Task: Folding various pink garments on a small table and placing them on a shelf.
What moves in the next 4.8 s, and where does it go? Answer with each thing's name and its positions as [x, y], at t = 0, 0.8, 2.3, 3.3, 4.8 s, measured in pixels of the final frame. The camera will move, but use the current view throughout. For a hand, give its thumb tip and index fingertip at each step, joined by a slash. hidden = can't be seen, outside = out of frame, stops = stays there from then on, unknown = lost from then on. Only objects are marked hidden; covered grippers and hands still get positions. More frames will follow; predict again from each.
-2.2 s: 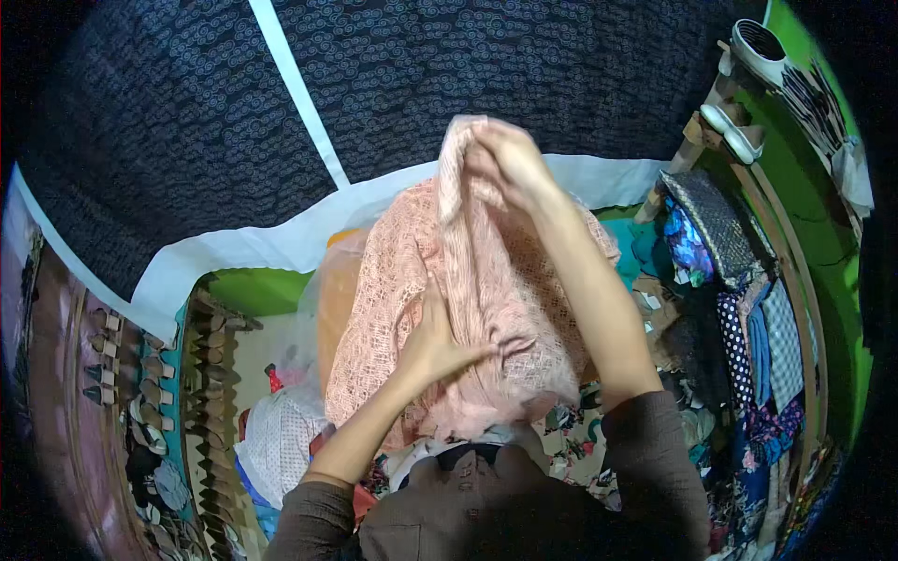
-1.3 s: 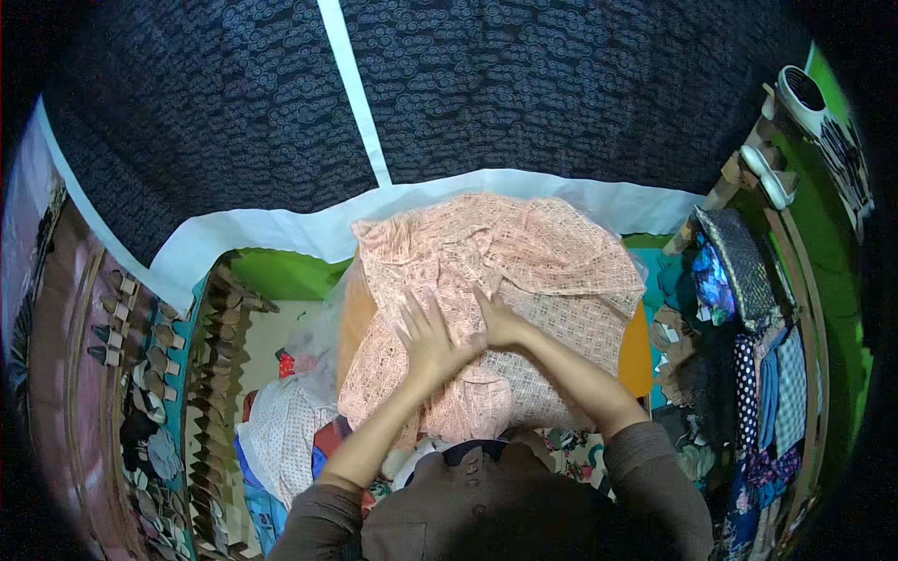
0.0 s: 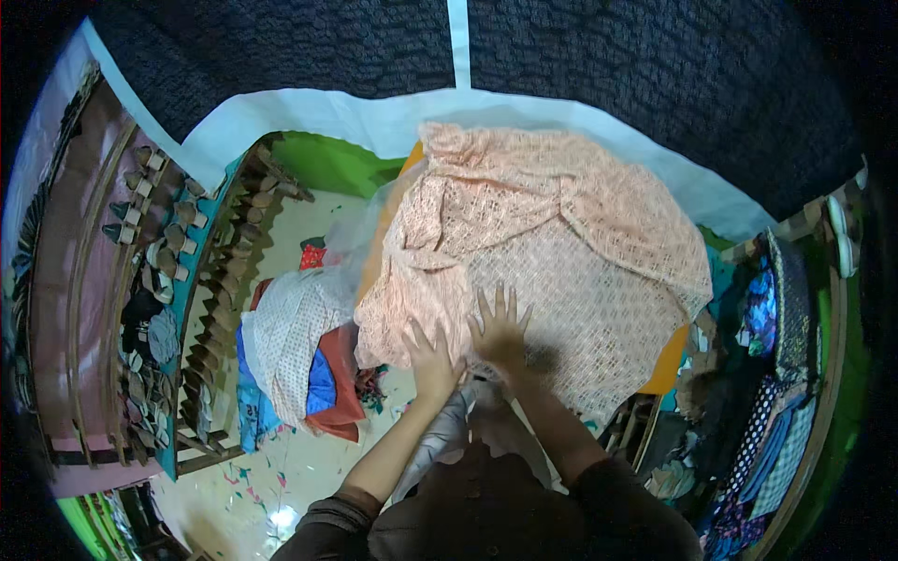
pink lace garment: [533, 259] [434, 264] [535, 272] [571, 258] [573, 307]
left hand: [462, 360]/[432, 320] [247, 202]/[253, 186] [576, 407]/[584, 373] [434, 102]/[431, 93] [517, 140]/[530, 124]
right hand: [472, 320]/[485, 291] [487, 317]/[495, 291] [595, 272]/[599, 261] [684, 295]/[684, 277] [704, 378]/[704, 360]

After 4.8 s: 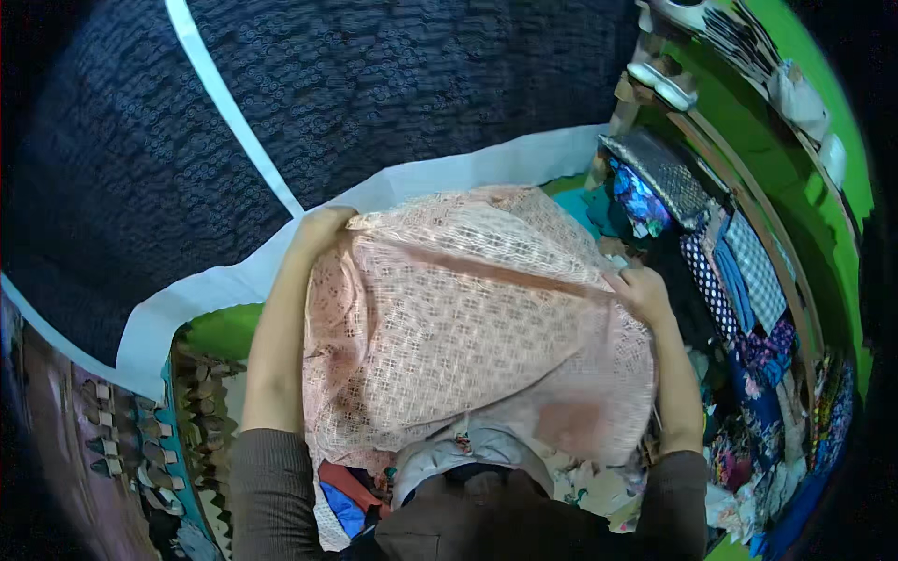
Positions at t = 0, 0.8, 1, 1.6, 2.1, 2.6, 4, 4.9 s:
pink lace garment: [470, 323] [467, 297] [464, 298] [452, 305] [463, 304] [446, 297] [519, 401] [497, 541]
left hand: [354, 233]/[356, 214] [476, 350]/[446, 316] [475, 355]/[454, 329] [389, 330]/[376, 323] [361, 350]/[355, 307] [349, 329]/[344, 310] [451, 492]/[433, 459] outside
right hand: [621, 286]/[608, 275] [559, 299]/[553, 284] [542, 323]/[545, 298] [486, 338]/[491, 306] [494, 344]/[498, 310] unknown

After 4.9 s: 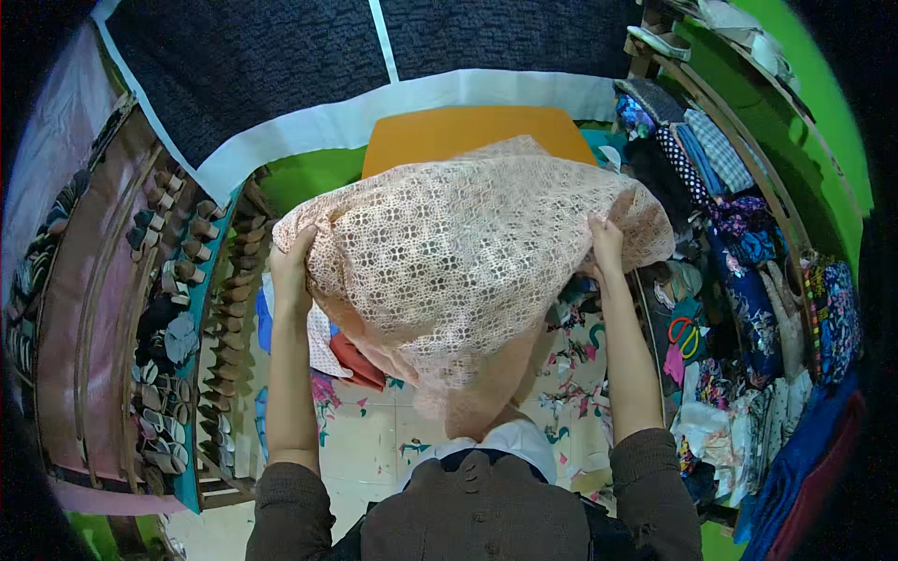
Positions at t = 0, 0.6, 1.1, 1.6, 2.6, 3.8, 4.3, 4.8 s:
pink lace garment: [463, 266] [405, 277] [419, 269] [411, 238] [378, 282] [354, 277] [408, 267] [452, 250]
left hand: [311, 228]/[310, 218] [333, 222]/[326, 206] [318, 179]/[316, 170] [280, 155]/[285, 145] [177, 224]/[193, 201] [266, 189]/[272, 184] [335, 196]/[266, 181] [388, 184]/[330, 176]
right hand: [589, 216]/[580, 217] [461, 272]/[466, 260] [551, 259]/[549, 244] [485, 332]/[485, 328] [516, 210]/[524, 200] [403, 416]/[385, 349] [439, 247]/[448, 240] [414, 278]/[400, 220]

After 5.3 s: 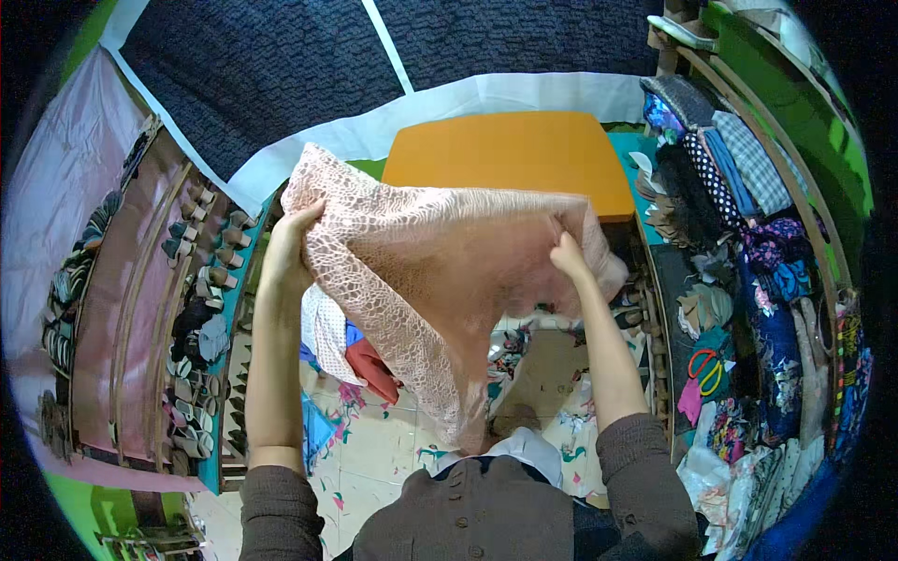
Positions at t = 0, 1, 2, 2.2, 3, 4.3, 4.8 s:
pink lace garment: [435, 273] [379, 286] [332, 317] [370, 301] [470, 285] [354, 290] [391, 303]
left hand: [321, 204]/[334, 199] [195, 213]/[215, 203] [140, 281]/[149, 269] [138, 285]/[155, 274] [236, 231]/[244, 224] [221, 174]/[245, 158] [236, 225]/[225, 212]
right hand: [551, 247]/[550, 231] [541, 304]/[558, 308] [459, 375]/[459, 372] [542, 292]/[540, 292] [724, 237]/[718, 233] [369, 359]/[396, 277] [518, 213]/[512, 206]

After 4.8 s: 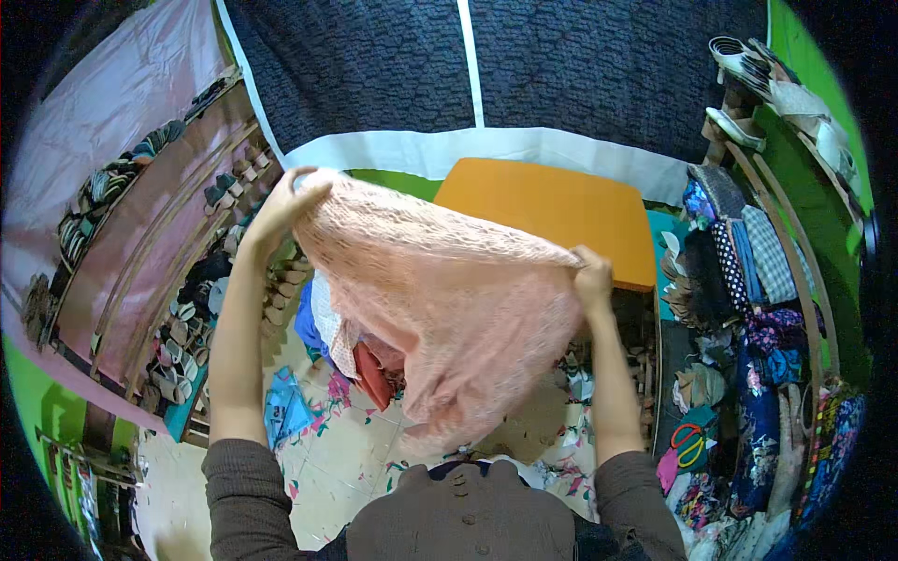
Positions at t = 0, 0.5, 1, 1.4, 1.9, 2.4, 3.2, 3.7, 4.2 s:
pink lace garment: [442, 302] [476, 302] [568, 326] [542, 311] [573, 270] [587, 223] [553, 153] [558, 196] [543, 222]
left hand: [328, 183]/[315, 170] [268, 191]/[250, 185] [532, 267]/[537, 248] [511, 198]/[523, 169] [462, 193]/[457, 172] [503, 238]/[505, 216] [489, 93]/[487, 82] [485, 158]/[483, 147] [486, 226]/[484, 207]
right hand: [570, 258]/[566, 251] [651, 261]/[654, 257] [601, 242]/[606, 241] [586, 357]/[577, 341] [666, 176]/[688, 176] [632, 117]/[633, 117] [623, 118]/[628, 106] [630, 181]/[635, 161] [628, 194]/[642, 188]

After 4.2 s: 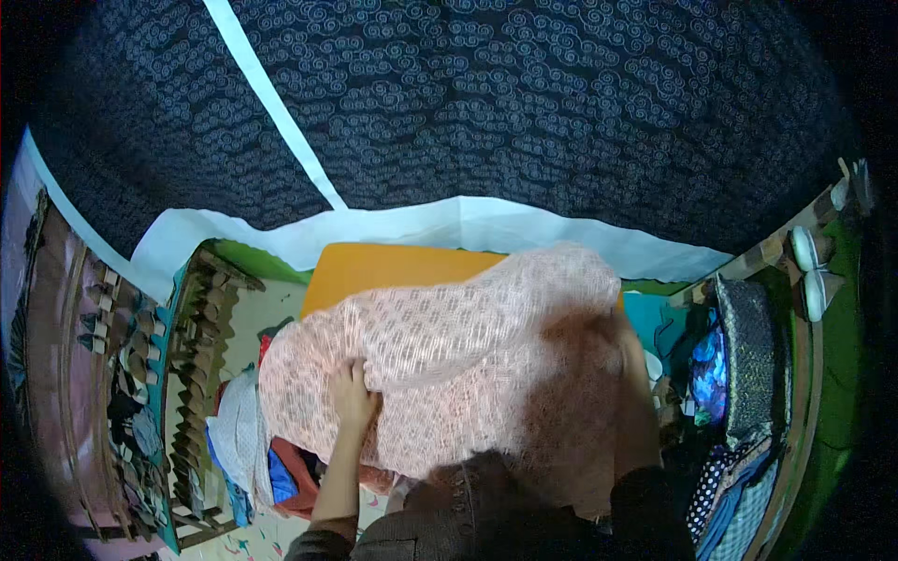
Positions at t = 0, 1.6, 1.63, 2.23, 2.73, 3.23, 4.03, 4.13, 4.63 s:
pink lace garment: [456, 367] [439, 393] [435, 396] [481, 367] [489, 342] [498, 356] [522, 368] [494, 363] [488, 356]
left hand: [371, 388]/[363, 362] [284, 423]/[281, 420] [282, 426]/[280, 420] [401, 397]/[392, 367] [396, 375]/[385, 347] [396, 374]/[386, 349] [457, 334]/[433, 312] [451, 334]/[427, 313] [453, 339]/[433, 317]
right hand: [598, 279]/[621, 260] [597, 443]/[611, 429] [596, 437]/[614, 424] [550, 387]/[552, 378] [509, 293]/[503, 296] [528, 262]/[513, 261] [662, 265]/[654, 243] [600, 297]/[595, 282] [529, 266]/[530, 251]

